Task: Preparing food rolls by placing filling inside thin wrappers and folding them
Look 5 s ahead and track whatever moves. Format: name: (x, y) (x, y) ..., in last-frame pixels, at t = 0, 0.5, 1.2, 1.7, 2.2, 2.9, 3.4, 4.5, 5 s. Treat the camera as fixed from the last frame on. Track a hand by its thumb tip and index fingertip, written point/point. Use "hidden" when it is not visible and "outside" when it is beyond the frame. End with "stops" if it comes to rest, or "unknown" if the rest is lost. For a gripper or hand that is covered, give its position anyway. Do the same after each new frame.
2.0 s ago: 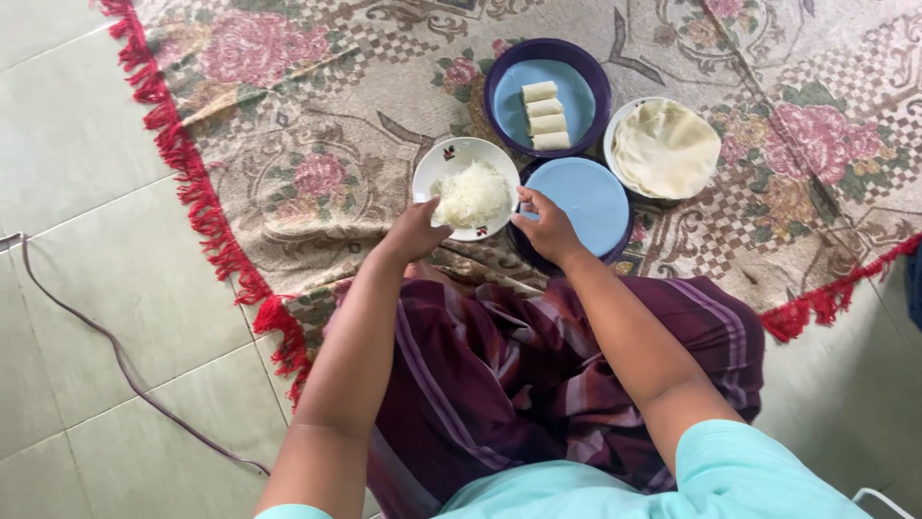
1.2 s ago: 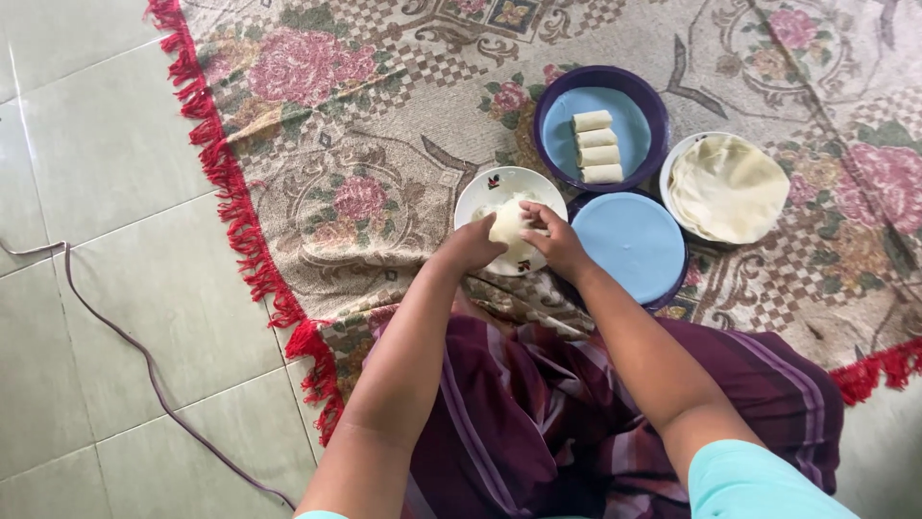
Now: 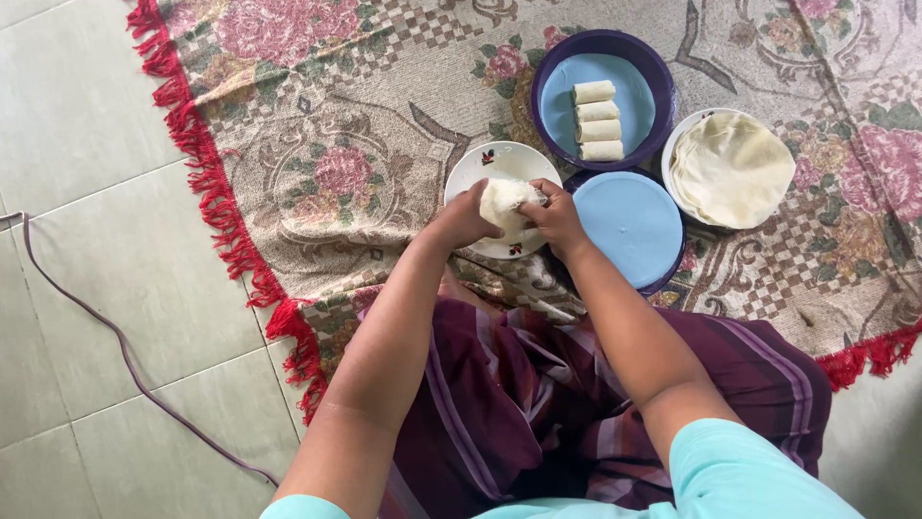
left hand: (503, 236)/(487, 181) (506, 226)/(496, 191) (485, 214)/(488, 180) (487, 218)/(497, 172) (493, 212)/(492, 193) (474, 207)/(494, 170) (482, 210)/(494, 175) (497, 192)/(502, 187) (505, 209)/(495, 167)
right hand: (519, 203)/(523, 190) (528, 205)/(523, 181) (500, 230)/(503, 164) (504, 212)/(510, 189) (521, 210)/(516, 181) (498, 228)/(507, 172) (516, 202)/(515, 180) (506, 210)/(514, 178) (524, 199)/(511, 193)

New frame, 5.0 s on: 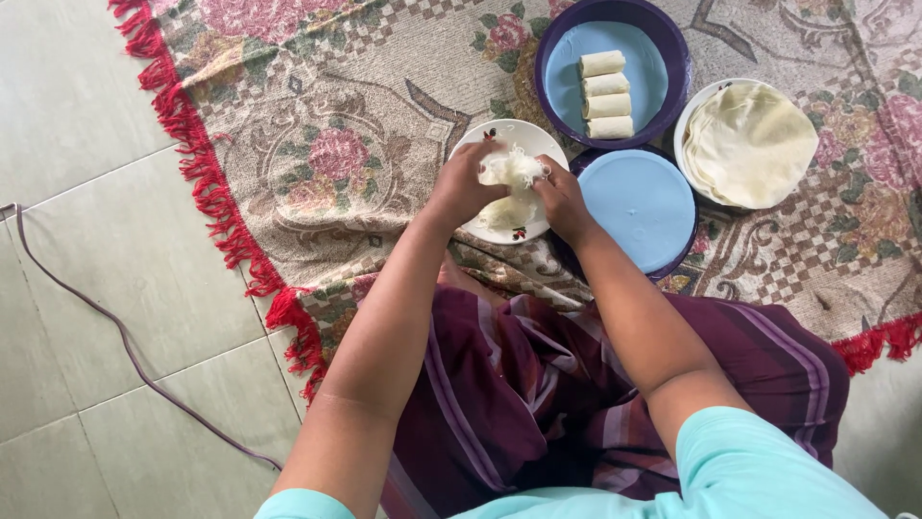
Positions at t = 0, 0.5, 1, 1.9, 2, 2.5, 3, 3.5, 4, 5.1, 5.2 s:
left hand: (511, 194)/(501, 149) (501, 176)/(500, 174) (501, 170)/(502, 161) (509, 154)/(511, 143) (508, 156)/(512, 147) (510, 156)/(512, 145) (501, 148)/(502, 134) (506, 175)/(504, 164) (516, 163)/(517, 150) (512, 163)/(512, 149) (505, 158)/(506, 146)
right hand: (532, 184)/(518, 177) (529, 189)/(520, 156) (515, 185)/(520, 153) (504, 185)/(516, 177) (509, 189)/(521, 178) (508, 189)/(524, 166) (515, 184)/(521, 174) (524, 180)/(528, 153) (509, 197)/(520, 181) (494, 203)/(512, 199) (497, 190)/(526, 206)

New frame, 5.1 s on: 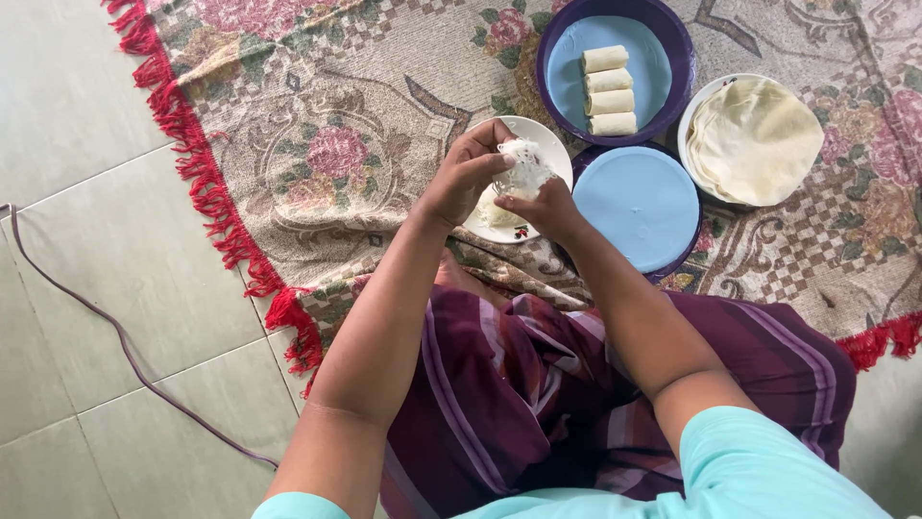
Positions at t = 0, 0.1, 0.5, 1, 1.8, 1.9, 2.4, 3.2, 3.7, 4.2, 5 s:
clump of white noodles: (523, 166) (518, 165) (514, 159) (525, 165) (519, 155) (519, 155) (517, 158) (521, 169) (527, 168) (528, 160) (527, 146)
left hand: (514, 164)/(514, 150) (507, 159)/(508, 147) (495, 173)/(499, 137) (513, 180)/(506, 163) (520, 155)/(514, 143) (520, 156)/(513, 145) (520, 161)/(512, 150) (513, 171)/(519, 147) (509, 190)/(515, 159) (516, 161)/(516, 145) (515, 139)/(518, 125)
right hand: (496, 204)/(513, 200) (498, 191)/(528, 207) (527, 173)/(524, 169) (523, 173)/(527, 160) (517, 176)/(528, 158) (520, 184)/(530, 173) (527, 180)/(529, 173) (509, 196)/(522, 166) (524, 171)/(528, 168) (523, 181)/(537, 145) (520, 195)/(528, 182)

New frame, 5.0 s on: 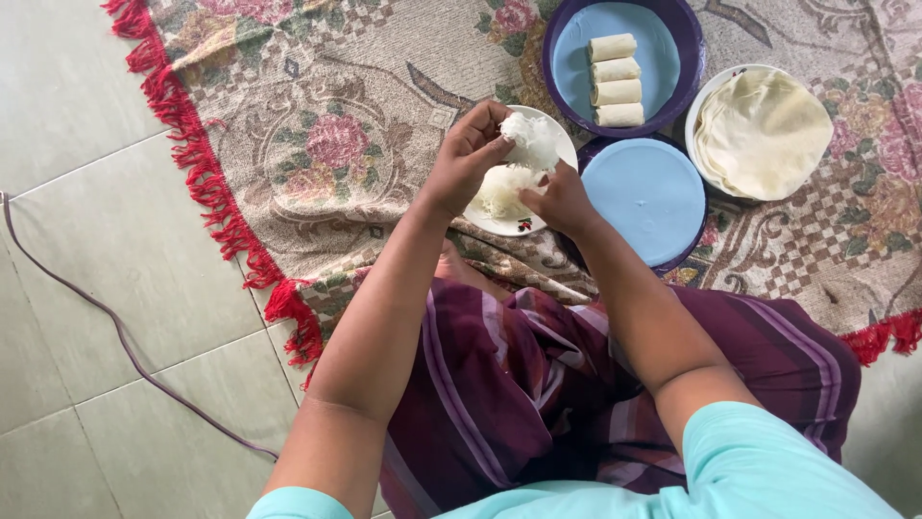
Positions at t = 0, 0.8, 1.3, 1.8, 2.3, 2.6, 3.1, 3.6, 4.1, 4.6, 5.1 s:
clump of white noodles: (529, 143) (526, 170) (526, 155) (518, 158) (515, 169) (509, 153) (511, 154) (525, 156) (511, 155) (512, 160) (504, 153)
left hand: (517, 136)/(520, 122) (508, 172)/(515, 159) (519, 144)/(523, 124) (506, 144)/(511, 118) (501, 180)/(509, 155) (501, 155)/(505, 131) (505, 147)/(508, 119) (516, 160)/(532, 120) (484, 158)/(487, 126) (493, 155)/(487, 147) (496, 174)/(495, 158)
right hand: (521, 193)/(530, 179) (521, 169)/(524, 164) (521, 185)/(539, 181) (522, 195)/(534, 167) (514, 167)/(519, 164) (513, 181)/(524, 163) (500, 193)/(513, 136) (499, 196)/(505, 165) (521, 171)/(526, 142) (509, 176)/(524, 122) (516, 157)/(516, 151)

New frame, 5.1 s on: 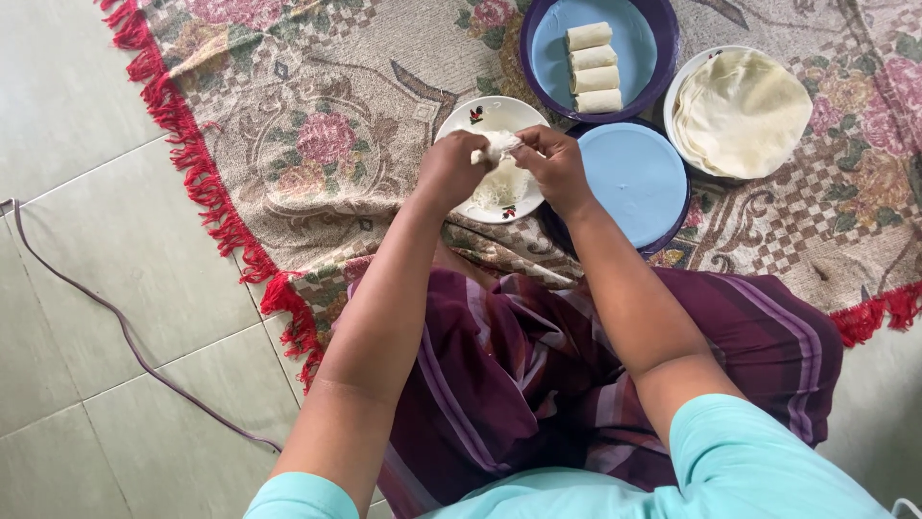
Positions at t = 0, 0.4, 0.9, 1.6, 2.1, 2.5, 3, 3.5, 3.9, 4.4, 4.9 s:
clump of white noodles: (497, 146) (509, 129) (500, 124) (507, 142) (509, 143) (500, 160) (506, 160) (472, 154) stops
left hand: (491, 168)/(490, 152) (505, 139)/(505, 127) (487, 143)/(483, 101) (497, 160)/(497, 134) (489, 168)/(484, 162) (500, 203)/(494, 170) (498, 191)/(496, 172) (491, 215)/(463, 149) (502, 232)/(469, 167) (566, 231)/(535, 172) (620, 174)/(588, 133)
right hand: (511, 150)/(511, 144) (499, 167)/(507, 146) (523, 137)/(527, 135) (503, 167)/(512, 156) (522, 172)/(523, 157) (531, 179)/(509, 138) (510, 187)/(523, 176) (515, 201)/(513, 180) (566, 199)/(563, 198) (677, 183)/(693, 134) (666, 125)/(687, 113)

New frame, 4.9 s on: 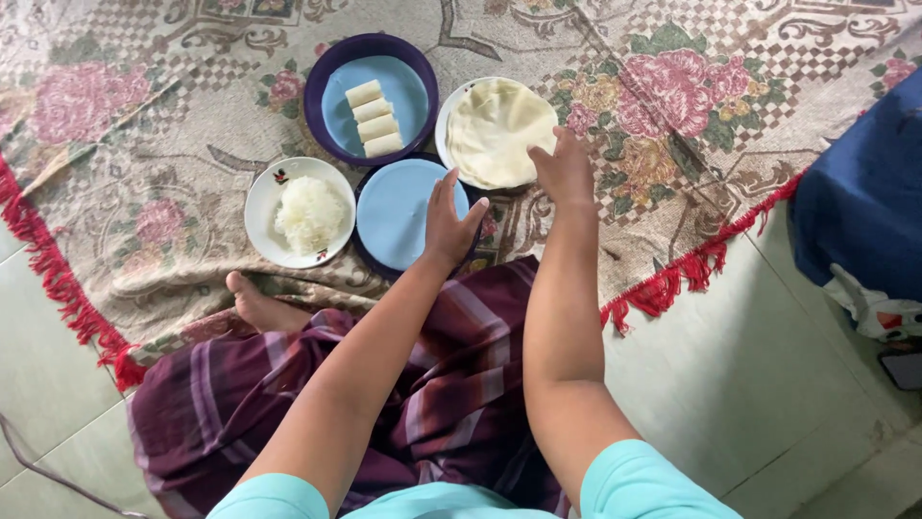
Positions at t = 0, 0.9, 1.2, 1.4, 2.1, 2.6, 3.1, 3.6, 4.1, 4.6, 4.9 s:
thin round pale wrapper: (501, 133) (501, 133) (501, 133) (501, 133) (513, 108) (512, 108) (509, 117) (496, 129) (501, 124) (471, 121) (442, 159)
left hand: (487, 200)/(457, 169) (489, 166)/(468, 141) (488, 165)/(466, 143) (491, 164)/(473, 144) (492, 159)/(477, 142) (480, 138)/(474, 126) (452, 143)/(454, 132) (446, 170)/(431, 155) (461, 154)/(445, 142) (453, 146)/(442, 123) (436, 160)/(425, 134)
right hand: (528, 149)/(552, 133) (523, 162)/(554, 145) (519, 164)/(550, 148) (519, 160)/(549, 145) (528, 153)/(553, 136) (526, 157)/(558, 143) (520, 166)/(547, 149) (516, 166)/(540, 152) (521, 167)/(536, 153) (504, 177)/(514, 152) (471, 168)/(487, 160)

